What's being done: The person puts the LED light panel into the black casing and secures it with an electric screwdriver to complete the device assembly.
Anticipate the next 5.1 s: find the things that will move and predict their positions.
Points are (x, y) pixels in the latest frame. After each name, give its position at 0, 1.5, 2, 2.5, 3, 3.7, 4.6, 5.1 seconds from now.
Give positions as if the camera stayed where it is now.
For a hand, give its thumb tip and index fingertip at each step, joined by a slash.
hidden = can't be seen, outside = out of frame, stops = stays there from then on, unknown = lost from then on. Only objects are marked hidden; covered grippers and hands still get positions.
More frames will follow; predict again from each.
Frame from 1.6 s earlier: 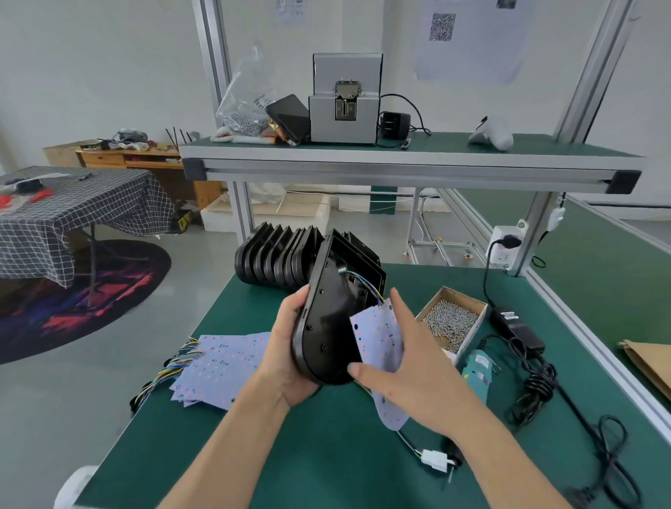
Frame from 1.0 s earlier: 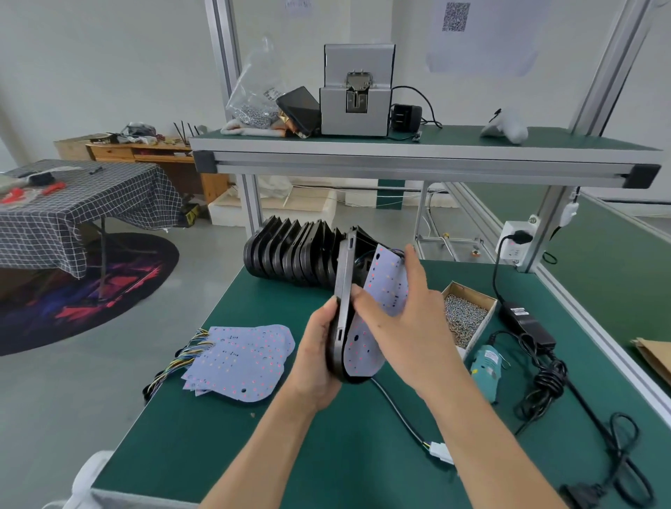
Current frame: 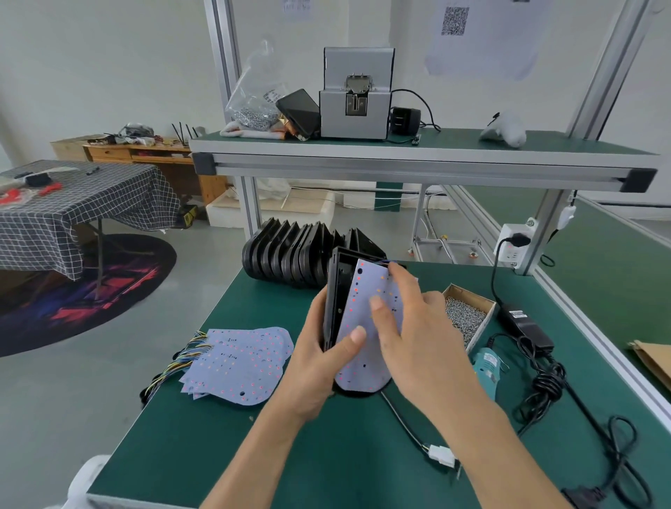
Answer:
black plastic casing: (338, 315) (373, 353) (375, 357) (380, 360) (382, 360) (383, 366) (383, 375) (382, 388)
white LED panel with cable: (367, 327) (378, 355) (378, 359) (381, 362) (383, 361) (385, 369) (382, 376) (380, 389)
left hand: (366, 323)/(350, 282) (361, 331)/(366, 317) (349, 317)/(366, 314) (370, 340)/(373, 324) (377, 362)/(374, 331) (365, 334)/(376, 335) (369, 357)/(373, 346) (375, 352)/(373, 347)
right hand: (375, 298)/(391, 261) (388, 339)/(399, 289) (391, 335)/(403, 296) (388, 336)/(400, 295) (406, 325)/(423, 282) (410, 323)/(414, 315) (404, 331)/(412, 326) (397, 339)/(418, 317)

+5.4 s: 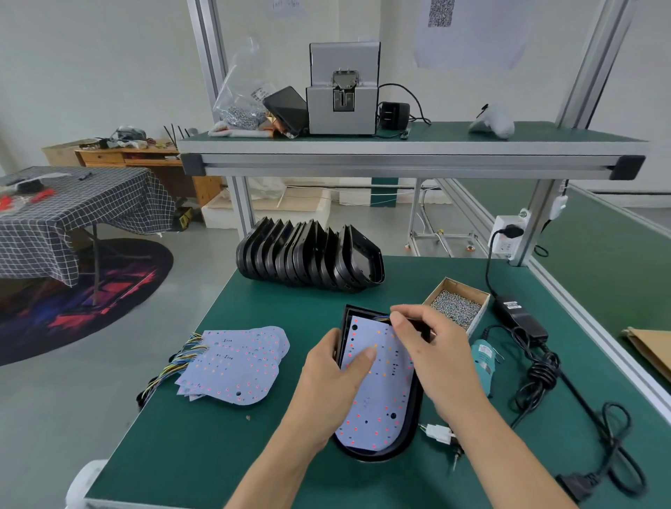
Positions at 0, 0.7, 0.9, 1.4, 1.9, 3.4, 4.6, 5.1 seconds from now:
black plastic casing: (381, 384) (377, 396) (374, 395) (376, 395) (376, 396) (410, 387) (407, 407) (405, 401)
left hand: (373, 347)/(370, 343) (365, 351)/(369, 354) (361, 351)/(365, 352) (365, 355)/(369, 349) (371, 357)/(370, 353) (370, 349)/(369, 356) (383, 343)/(383, 359) (390, 331)/(385, 351)
right hand: (395, 316)/(391, 311) (385, 333)/(388, 330) (386, 334)/(384, 327) (386, 334)/(385, 328) (395, 337)/(393, 333) (414, 343)/(408, 304) (386, 363)/(377, 321) (400, 352)/(389, 340)

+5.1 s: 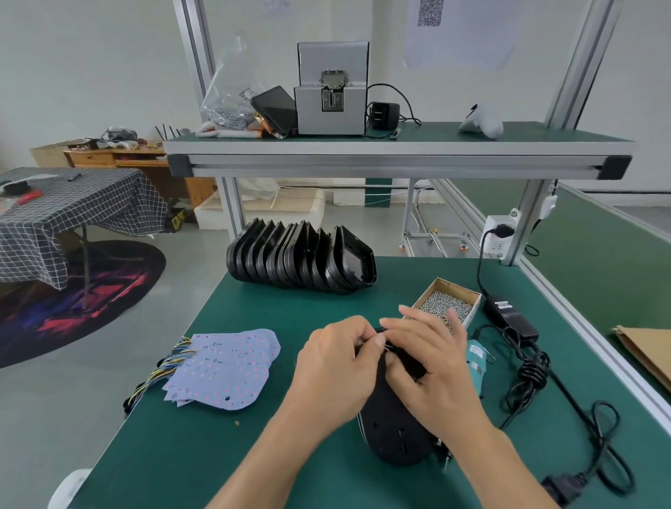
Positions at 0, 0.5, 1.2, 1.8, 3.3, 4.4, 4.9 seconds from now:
black plastic casing: (394, 404) (401, 403) (405, 399) (406, 405) (395, 406) (346, 347) (373, 381)
left hand: (379, 333)/(374, 353) (391, 325)/(387, 346) (380, 328)/(381, 349) (391, 339)/(382, 368) (382, 342)/(370, 354) (314, 327)/(344, 325) (335, 325)/(343, 315)
right hand: (389, 354)/(378, 342) (402, 348)/(388, 337) (392, 354)/(389, 327) (387, 354)/(384, 335) (381, 362)/(385, 327) (302, 404)/(359, 313) (365, 382)/(375, 323)

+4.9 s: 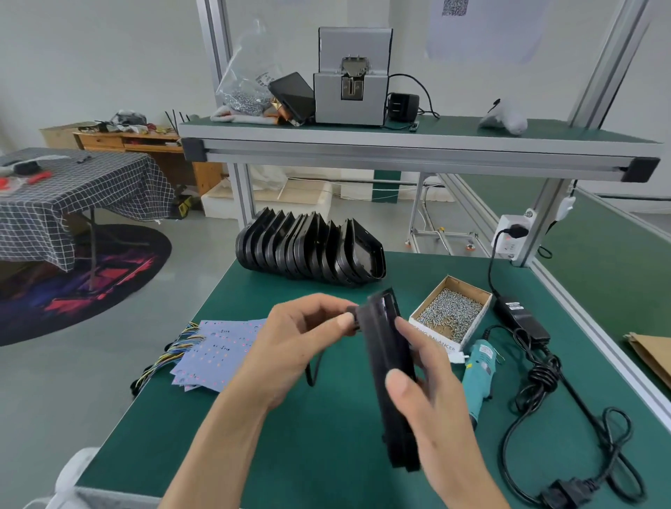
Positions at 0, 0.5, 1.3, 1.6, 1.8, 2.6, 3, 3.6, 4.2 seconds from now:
black plastic casing: (388, 376) (415, 380) (412, 401) (410, 403) (413, 402) (403, 399) (407, 408) (404, 415) (402, 392)
left hand: (350, 317)/(358, 308) (368, 319)/(379, 304) (387, 339)/(398, 314) (387, 341)/(396, 319) (392, 336)/(398, 317) (377, 337)/(387, 325) (385, 331)/(392, 320) (379, 333)/(389, 311) (372, 313)/(382, 291)
right hand: (382, 376)/(391, 318) (435, 352)/(392, 343) (431, 354)/(386, 338) (412, 368)/(415, 295) (424, 358)/(421, 296) (402, 392)/(417, 296) (400, 379)/(404, 299) (400, 380)/(402, 302) (412, 346)/(415, 284)

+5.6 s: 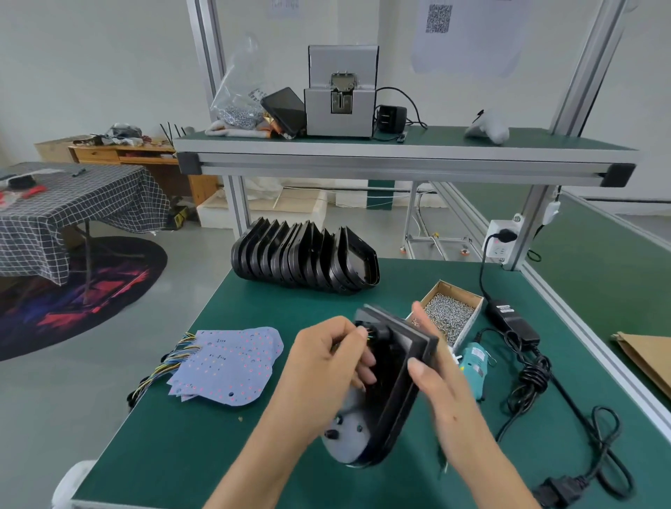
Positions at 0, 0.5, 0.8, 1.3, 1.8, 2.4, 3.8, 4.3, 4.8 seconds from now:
black plastic casing: (384, 386) (380, 347) (383, 345) (365, 339) (369, 332) (377, 331) (401, 391) (401, 398) (381, 384)
left hand: (363, 331)/(366, 361) (384, 354)/(373, 382) (392, 356)/(382, 381) (386, 357)/(396, 368) (387, 345)/(397, 357) (386, 346)/(406, 340) (370, 334)/(377, 314) (375, 345)/(376, 326) (345, 385)/(357, 362)
right hand: (407, 355)/(413, 307) (397, 336)/(397, 329) (405, 332)/(407, 321) (402, 331)/(402, 323) (409, 323)/(413, 308) (413, 325)/(417, 311) (396, 339)/(395, 284) (390, 356)/(393, 296) (357, 339)/(422, 304)

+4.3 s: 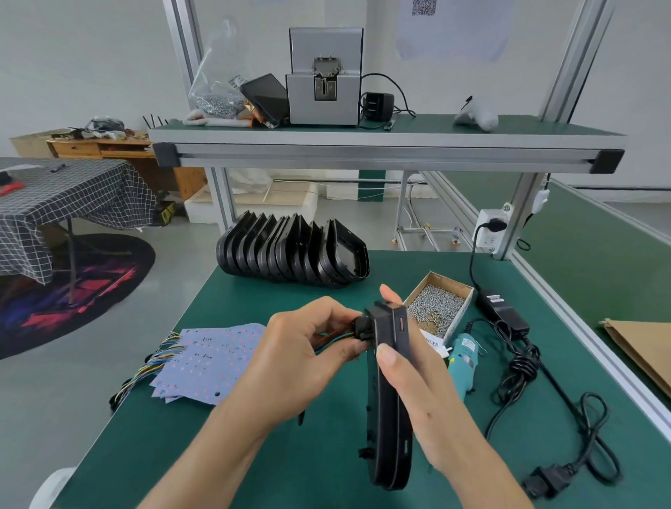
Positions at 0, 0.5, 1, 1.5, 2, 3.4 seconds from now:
black plastic casing: (389, 395) (370, 380) (358, 400) (354, 416) (353, 409) (372, 402)
white LED panel with cable: hidden (380, 367) (358, 402) (354, 417) (353, 410) (371, 409)
teal electric screwdriver: (461, 370) (461, 370) (461, 370) (461, 370) (461, 370) (516, 360)
left hand: (361, 341)/(363, 321) (331, 383)/(344, 359) (311, 381)/(331, 377) (336, 388)/(337, 389) (343, 410)/(336, 394) (435, 315)/(442, 317)
right hand: (376, 352)/(380, 290) (343, 336)/(411, 296) (376, 369)/(375, 378) (370, 385)/(369, 390) (371, 376)/(389, 396) (480, 349)/(467, 337)

